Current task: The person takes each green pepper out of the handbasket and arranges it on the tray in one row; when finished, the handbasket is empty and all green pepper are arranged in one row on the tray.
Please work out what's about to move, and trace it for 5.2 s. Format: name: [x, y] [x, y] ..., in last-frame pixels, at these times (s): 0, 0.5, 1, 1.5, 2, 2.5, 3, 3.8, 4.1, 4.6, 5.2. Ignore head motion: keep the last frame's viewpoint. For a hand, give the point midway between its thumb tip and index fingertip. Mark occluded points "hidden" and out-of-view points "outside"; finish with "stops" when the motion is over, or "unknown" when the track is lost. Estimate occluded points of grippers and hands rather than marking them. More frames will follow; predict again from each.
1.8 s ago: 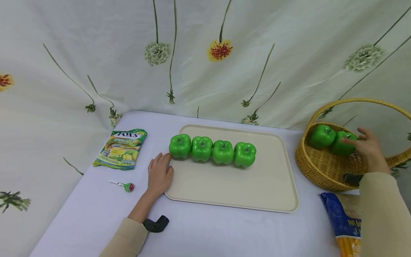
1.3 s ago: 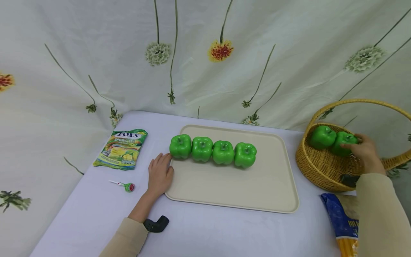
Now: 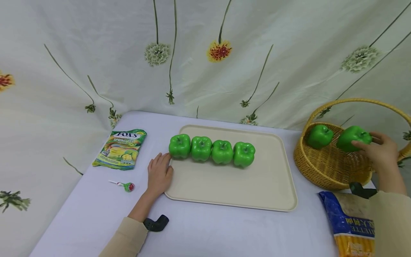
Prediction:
green bell pepper: [353, 139] [347, 144] [302, 147] [275, 149] [268, 157] [264, 156] stops
right hand: [356, 135] [349, 142] [302, 146] [273, 149] [265, 155] [261, 155] [261, 155] [276, 142] [301, 133] [333, 123] [336, 122]

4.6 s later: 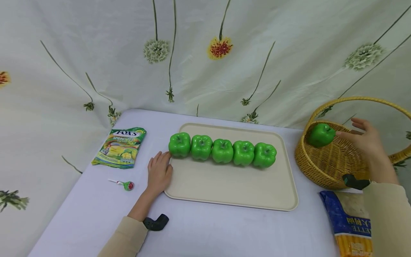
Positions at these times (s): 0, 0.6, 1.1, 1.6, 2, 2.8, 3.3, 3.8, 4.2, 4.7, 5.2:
green bell pepper: [322, 135] [322, 135] [322, 135] [321, 135] [321, 136] [327, 136] [347, 143] [337, 148] [306, 148] [296, 151] [290, 155]
right hand: [336, 122] [338, 121] [326, 125] [321, 130] [318, 131] [325, 133] [350, 139] [339, 148] [307, 147] [296, 149] [289, 153]

